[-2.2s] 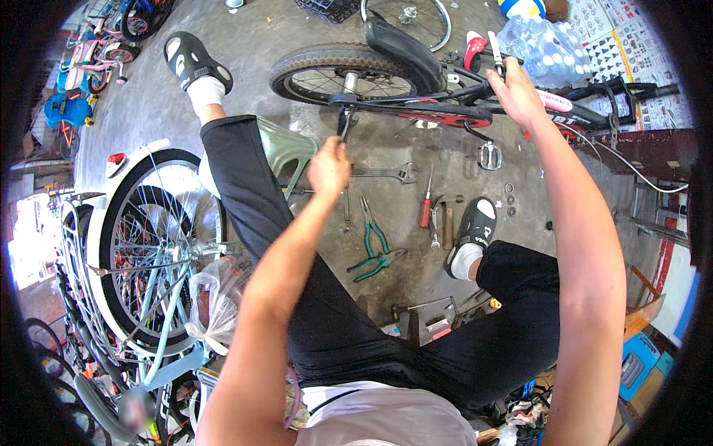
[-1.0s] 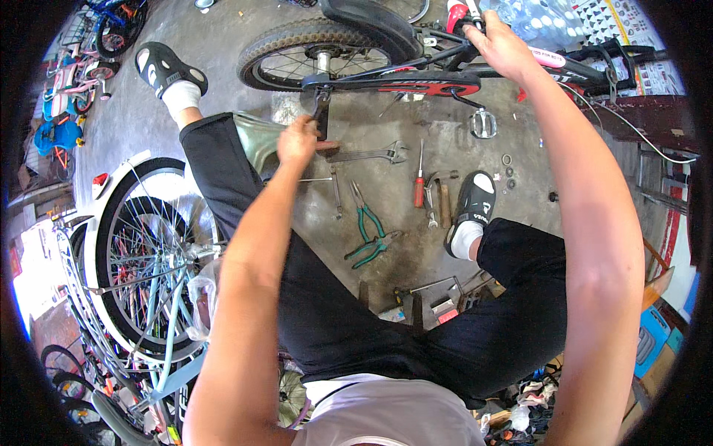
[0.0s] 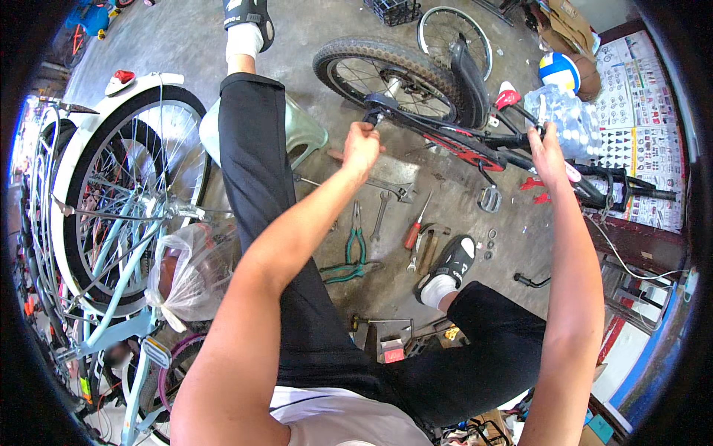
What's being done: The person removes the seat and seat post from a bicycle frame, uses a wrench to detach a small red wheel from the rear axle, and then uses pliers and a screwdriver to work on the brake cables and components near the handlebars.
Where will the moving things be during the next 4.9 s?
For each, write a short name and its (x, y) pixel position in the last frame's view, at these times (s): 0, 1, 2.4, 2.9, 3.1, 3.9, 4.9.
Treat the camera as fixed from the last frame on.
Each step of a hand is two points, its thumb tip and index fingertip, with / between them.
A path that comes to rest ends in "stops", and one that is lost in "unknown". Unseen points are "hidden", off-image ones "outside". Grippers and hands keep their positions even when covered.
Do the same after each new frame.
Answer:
left hand: (377, 135)/(371, 129) (388, 139)/(393, 132) (374, 129)/(373, 122) (380, 132)/(381, 126) (381, 127)/(381, 121) (383, 133)/(385, 126) (378, 132)/(383, 132)

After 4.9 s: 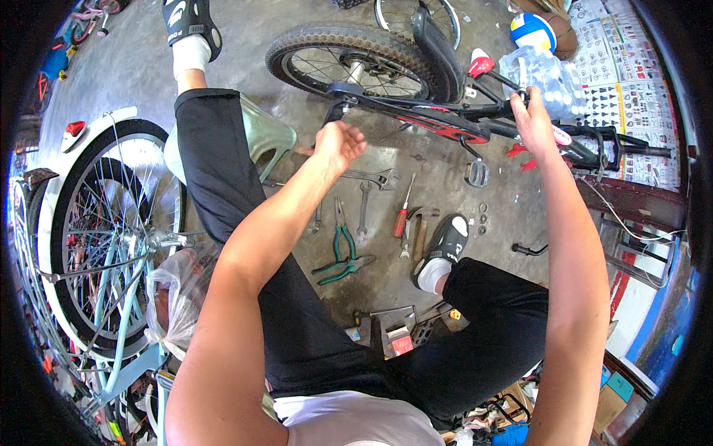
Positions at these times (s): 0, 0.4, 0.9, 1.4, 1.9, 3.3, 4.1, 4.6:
small steel axle nut: (344, 109) (345, 111) (347, 111) (344, 111) (347, 111) (345, 113) (342, 116) (350, 131)
left hand: (348, 122)/(353, 121) (338, 109)/(345, 111) (339, 111)/(346, 111) (338, 108)/(345, 110) (340, 108)/(347, 109) (339, 109)/(347, 110) (335, 109)/(343, 111) (365, 159)/(359, 157)

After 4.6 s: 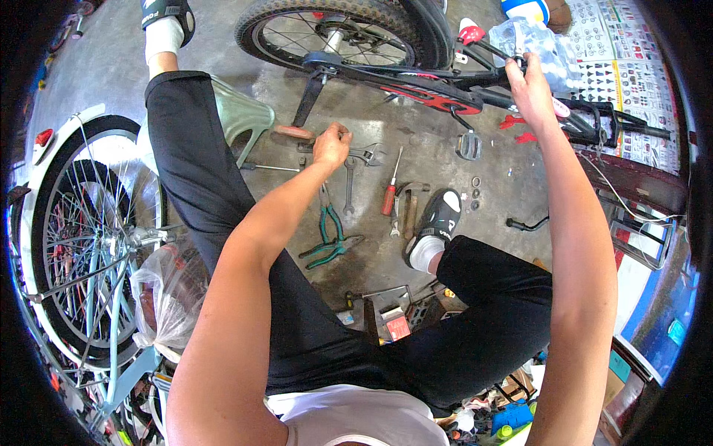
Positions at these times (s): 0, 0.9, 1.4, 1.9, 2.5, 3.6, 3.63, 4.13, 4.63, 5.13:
red training wheel with black bracket: (296, 125) (321, 160) (371, 194) (380, 169) (376, 160) (327, 157) (327, 157) (333, 178) (309, 137) (313, 128)
small steel axle nut: (331, 106) (347, 130) stops
left hand: (349, 135)/(342, 133) (329, 122)/(316, 121) (355, 145)/(357, 149) (355, 113)/(363, 114) (336, 104)/(341, 109) (316, 105)/(331, 112) (317, 105)/(331, 112) (321, 140)/(321, 151) (305, 103)/(296, 113) (311, 107)/(303, 111)

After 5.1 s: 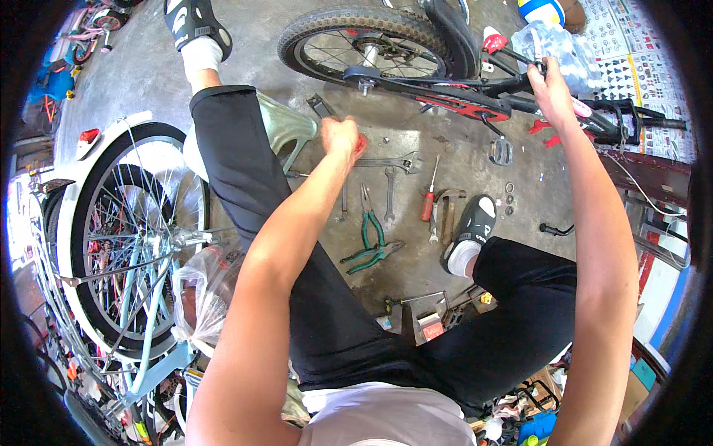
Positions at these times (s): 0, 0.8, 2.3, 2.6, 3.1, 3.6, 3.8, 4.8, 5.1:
black and red child's bicycle: (486, 88) (482, 89) (487, 86) (491, 88) (488, 86) (496, 93) (498, 93) (506, 87) (504, 88)
green-handled needle-nose pliers: (369, 215) (369, 215) (369, 215) (369, 215) (369, 215) (369, 215) (374, 214) (478, 138) (489, 110)
left hand: (349, 118)/(342, 122) (358, 84)/(360, 90) (358, 99)/(360, 110) (361, 90)/(356, 109) (406, 160)/(400, 161) (390, 234)/(383, 235) (397, 239)/(388, 238) (457, 154)/(445, 157) (472, 121)/(453, 119)

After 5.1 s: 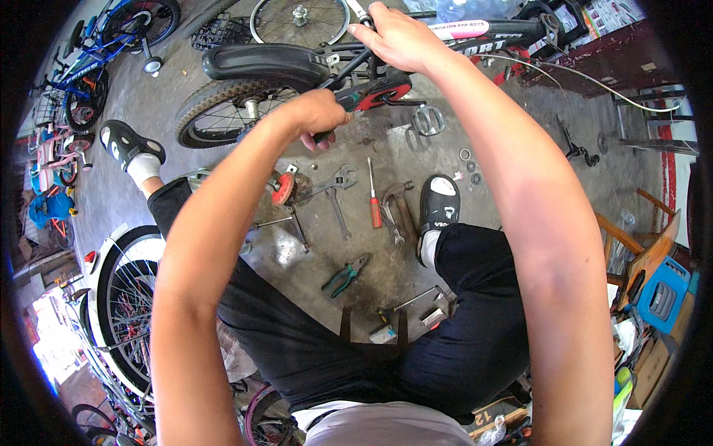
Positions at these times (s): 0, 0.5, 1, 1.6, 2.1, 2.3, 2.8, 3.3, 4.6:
green-handled needle-nose pliers: (348, 104) (324, 107) hidden hidden (342, 136) (349, 142) (378, 110) (372, 112) (400, 102)
left hand: (352, 120)/(338, 126) (348, 99)/(336, 111) (335, 93)/(324, 90) (345, 108)/(324, 96) (367, 124)/(340, 106) (368, 129)/(345, 121) (379, 131)/(364, 132) (371, 129)/(378, 137) (392, 107)/(425, 113)
right hand: (351, 29)/(375, 19) (347, 29)/(370, 18) (344, 22)/(366, 17) (346, 25)/(367, 22) (348, 25)/(371, 25) (350, 25)/(370, 24) (410, 51)/(413, 25) stops

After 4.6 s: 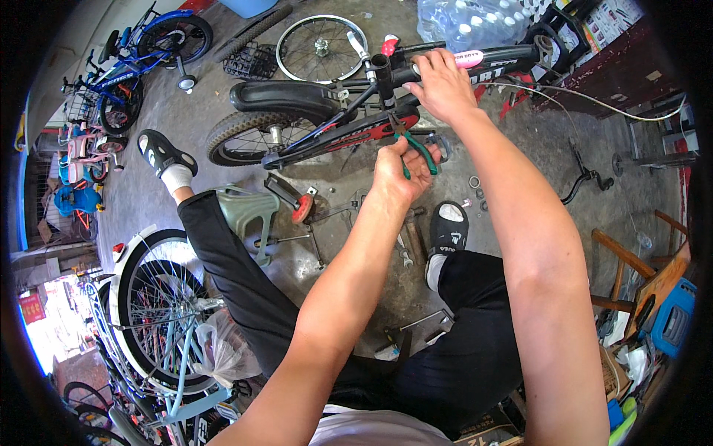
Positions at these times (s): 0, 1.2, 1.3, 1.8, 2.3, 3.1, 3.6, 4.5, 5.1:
green-handled needle-nose pliers: (402, 134) (387, 149) (391, 146) (400, 134) (414, 128) (387, 150) (400, 140) (418, 126) (416, 130)
left hand: (399, 138)/(428, 143) (395, 157)/(402, 169) (395, 154)/(409, 165) (399, 136)/(425, 147) (405, 125)/(428, 130) (394, 160)/(382, 169) (403, 141)/(427, 152) (406, 120)/(435, 123) (406, 127)/(428, 128)

